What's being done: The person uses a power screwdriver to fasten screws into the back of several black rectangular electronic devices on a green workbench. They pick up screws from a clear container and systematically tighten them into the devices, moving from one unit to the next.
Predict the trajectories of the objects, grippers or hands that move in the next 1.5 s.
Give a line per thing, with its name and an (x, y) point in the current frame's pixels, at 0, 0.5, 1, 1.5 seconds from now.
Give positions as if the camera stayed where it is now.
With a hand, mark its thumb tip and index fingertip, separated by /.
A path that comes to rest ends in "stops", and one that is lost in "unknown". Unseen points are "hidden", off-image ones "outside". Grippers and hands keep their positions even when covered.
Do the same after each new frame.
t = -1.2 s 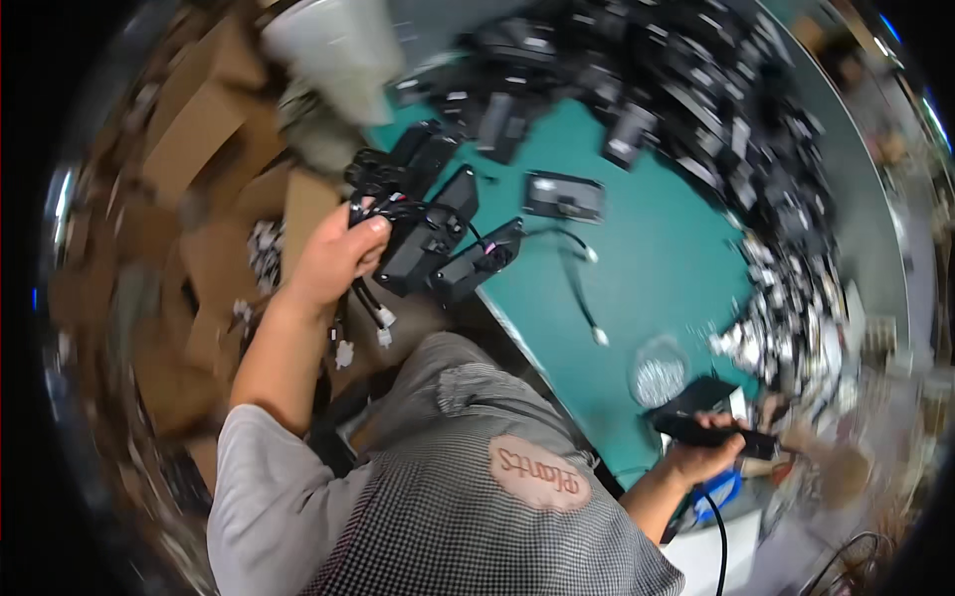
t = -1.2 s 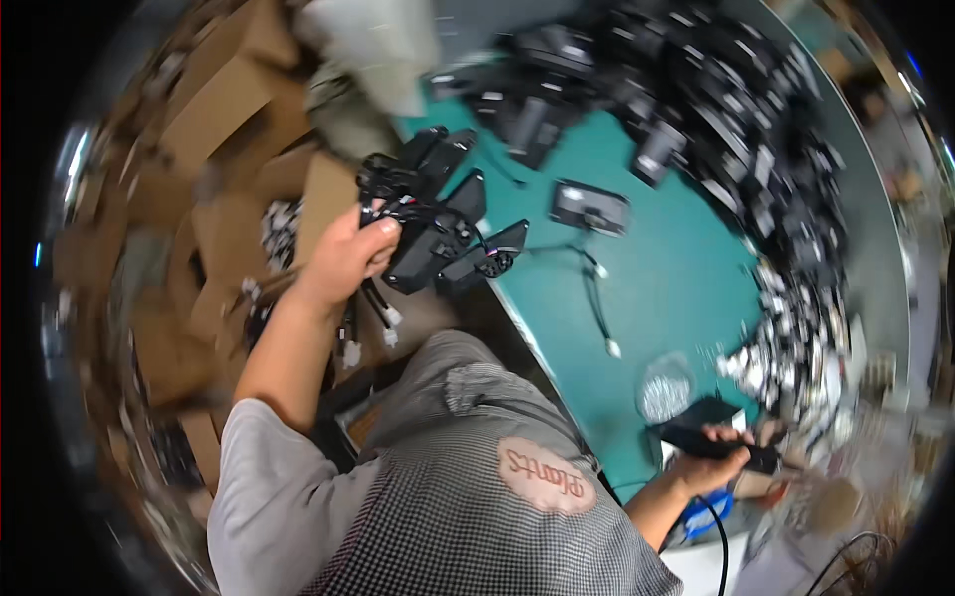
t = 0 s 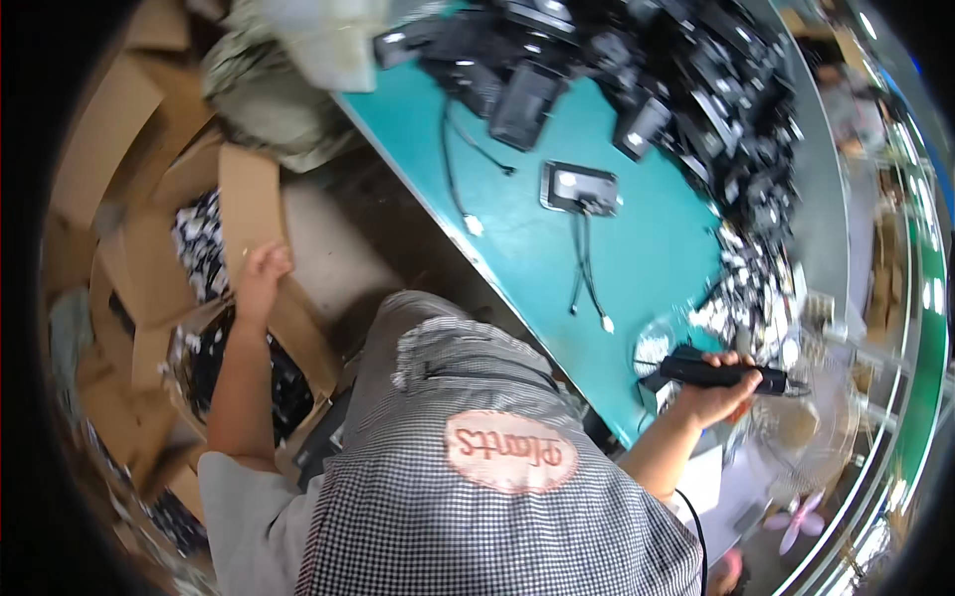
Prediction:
black power screwdriver: (722, 375) (701, 426) (721, 402) (719, 319)
black rectangular device with cables: (579, 189) (581, 194) (547, 201) (232, 379)
left hand: (278, 254)/(279, 243) (554, 220)/(570, 168) (525, 238)/(539, 181) (254, 383)/(230, 403)
right hand: (758, 378)/(750, 360) (728, 433)/(722, 414) (746, 403)/(740, 388) (757, 309)/(741, 296)

